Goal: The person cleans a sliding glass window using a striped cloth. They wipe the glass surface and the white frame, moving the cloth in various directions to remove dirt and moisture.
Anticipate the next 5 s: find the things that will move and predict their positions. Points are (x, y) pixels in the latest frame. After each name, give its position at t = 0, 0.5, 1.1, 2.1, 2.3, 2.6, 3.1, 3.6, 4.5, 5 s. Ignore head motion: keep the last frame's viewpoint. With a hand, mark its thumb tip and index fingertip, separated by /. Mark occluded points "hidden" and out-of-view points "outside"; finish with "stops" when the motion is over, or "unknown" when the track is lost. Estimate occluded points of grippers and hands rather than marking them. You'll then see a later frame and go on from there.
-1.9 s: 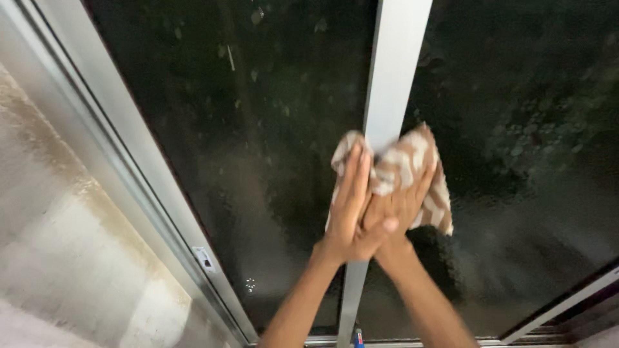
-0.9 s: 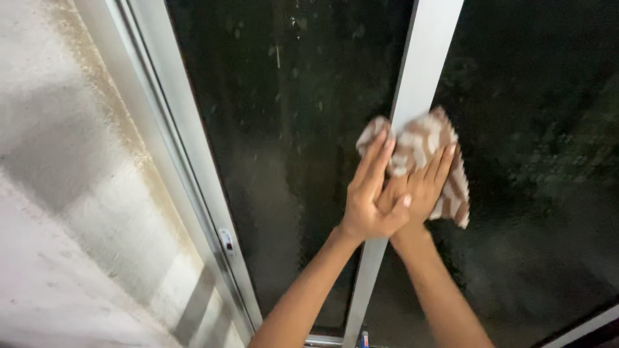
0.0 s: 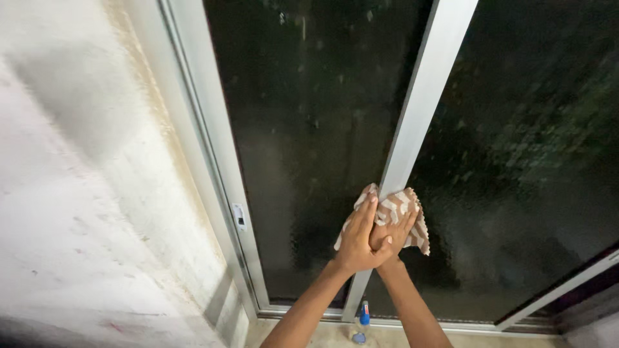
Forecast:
brown and white striped cloth: (393, 215) (438, 137) (476, 69) (378, 215) (370, 245) (370, 286) (395, 320) (334, 311) (249, 300) (245, 278)
left hand: (385, 237)/(370, 198) (440, 167)/(417, 104) (465, 114)/(439, 42) (391, 252)/(363, 201) (381, 291)/(354, 234) (379, 335)/(340, 275) (358, 325)/(363, 307) (280, 305)/(280, 283) (211, 297)/(216, 271) (213, 291)/(217, 264)
right hand: (367, 213)/(380, 194) (406, 134)/(422, 109) (426, 78)/(456, 42) (358, 222)/(375, 202) (355, 261)/(370, 243) (351, 298)/(363, 281) (369, 325)/(382, 313) (333, 327)/(369, 308) (260, 314)/(292, 306) (249, 292)/(279, 282)

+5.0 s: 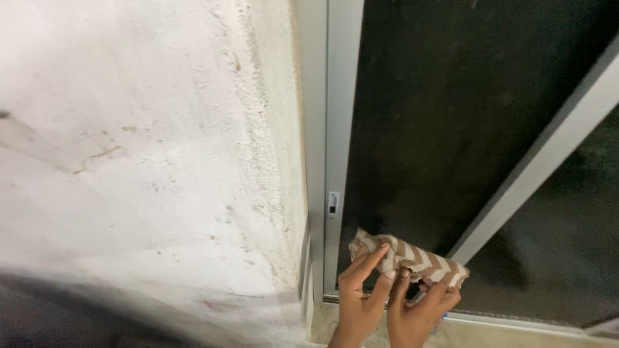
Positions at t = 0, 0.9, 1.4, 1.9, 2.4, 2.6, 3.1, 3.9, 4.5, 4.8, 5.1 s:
brown and white striped cloth: (408, 261) (359, 187) (370, 158) (379, 158) (426, 47) (459, 8) outside outside outside outside outside
left hand: (388, 273)/(387, 245) (388, 222)/(356, 183) (398, 185)/(369, 150) (407, 181)/(375, 150) (456, 88)/(428, 24) (490, 55)/outside outside outside outside outside outside
right hand: (403, 275)/(436, 267) (347, 199)/(349, 183) (353, 175)/(357, 149) (362, 175)/(365, 148) (391, 70)/(403, 30) (421, 32)/outside outside outside outside outside outside

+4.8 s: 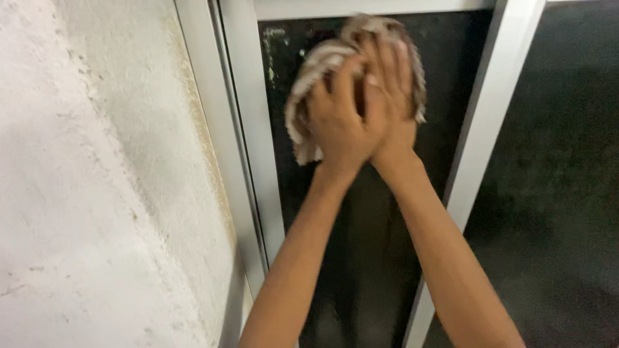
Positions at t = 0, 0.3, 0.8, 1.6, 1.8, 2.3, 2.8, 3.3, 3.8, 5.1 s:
brown and white striped cloth: (354, 79) (388, 107) (414, 117) (478, 141) (476, 146) (488, 174) (454, 221) (451, 240) (430, 181) (430, 75)
left hand: (370, 80)/(359, 54) (409, 123)/(400, 88) (441, 136)/(431, 97) (506, 159)/(494, 139) (508, 160)/(497, 142) (511, 196)/(501, 191) (482, 236)/(484, 217) (476, 258)/(479, 236) (436, 200)/(429, 175) (435, 83)/(427, 45)
right hand: (359, 78)/(367, 41) (383, 107)/(397, 78) (400, 125)/(429, 91) (472, 145)/(490, 117) (472, 148)/(488, 122) (511, 190)/(498, 164) (453, 240)/(438, 231) (448, 245)/(451, 235) (437, 187)/(446, 166) (440, 88)/(446, 64)

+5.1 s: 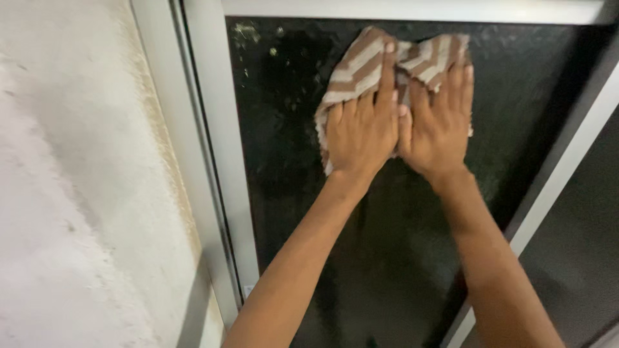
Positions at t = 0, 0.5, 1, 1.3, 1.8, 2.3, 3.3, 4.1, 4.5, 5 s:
brown and white striped cloth: (393, 85) (450, 66) (430, 83) (345, 119) (308, 211) (304, 264) (415, 236) (289, 296) (310, 268) (379, 261)
left hand: (399, 95)/(385, 49) (456, 84)/(456, 37) (428, 94)/(433, 62) (339, 139)/(332, 106) (299, 228)/(290, 202) (300, 277)/(294, 257) (405, 237)/(397, 236) (282, 299)/(274, 292) (303, 276)/(290, 261) (375, 260)/(372, 250)
right hand: (405, 102)/(415, 72) (461, 90)/(474, 64) (439, 101)/(452, 79) (352, 133)/(361, 115) (312, 218)/(325, 206) (308, 269)/(320, 266) (421, 243)/(430, 227) (290, 303)/(301, 284) (317, 273)/(329, 256) (379, 263)/(405, 247)

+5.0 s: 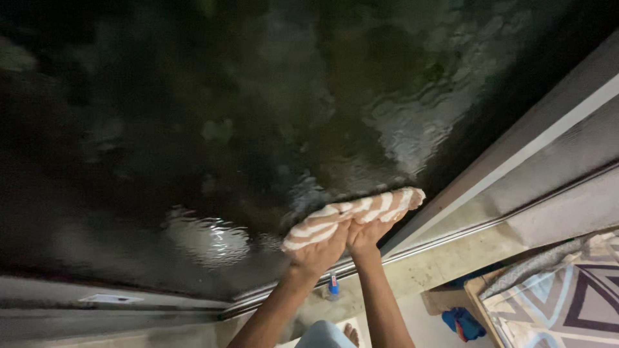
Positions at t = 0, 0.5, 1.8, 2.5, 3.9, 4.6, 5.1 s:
brown and white striped cloth: (354, 216) (336, 239) (245, 294) (292, 278) (346, 211) (334, 242) (277, 264)
left hand: (350, 217)/(345, 206) (334, 251)/(338, 232) (265, 310)/(230, 293) (311, 287)/(293, 272) (379, 226)/(355, 198) (344, 252)/(335, 252) (291, 279)/(273, 262)
right hand: (354, 216)/(383, 190) (339, 240)/(356, 224) (251, 292)/(255, 278) (283, 279)/(284, 264) (365, 222)/(348, 206) (306, 244)/(316, 232) (251, 260)/(267, 241)

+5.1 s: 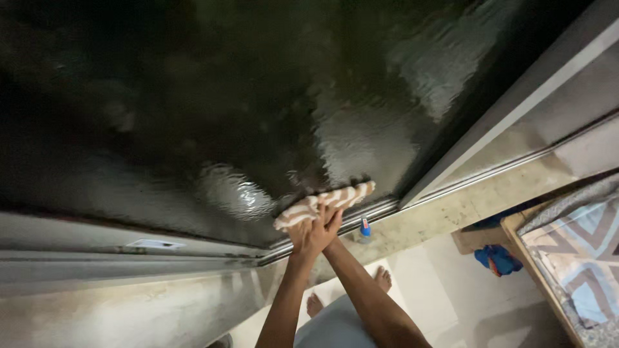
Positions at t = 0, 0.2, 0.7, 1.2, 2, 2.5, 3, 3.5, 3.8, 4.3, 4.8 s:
brown and white striped cloth: (324, 204) (280, 219) (238, 251) (272, 288) (264, 275) (244, 261) (234, 242) (156, 157) (18, 62) outside (58, 178)
left hand: (340, 211)/(322, 196) (297, 229)/(267, 214) (252, 271)/(211, 262) (267, 307)/(243, 296) (274, 297)/(244, 285) (250, 275)/(222, 263) (232, 256)/(202, 237) (125, 174)/(55, 131) outside outside (33, 197)/outside
right hand: (299, 207)/(310, 190) (261, 229)/(272, 211) (228, 263)/(238, 245) (279, 301)/(292, 274) (265, 277)/(260, 259) (236, 260)/(232, 246) (222, 241)/(216, 221) (155, 149)/(123, 109) (14, 75)/outside outside (59, 181)/(7, 153)

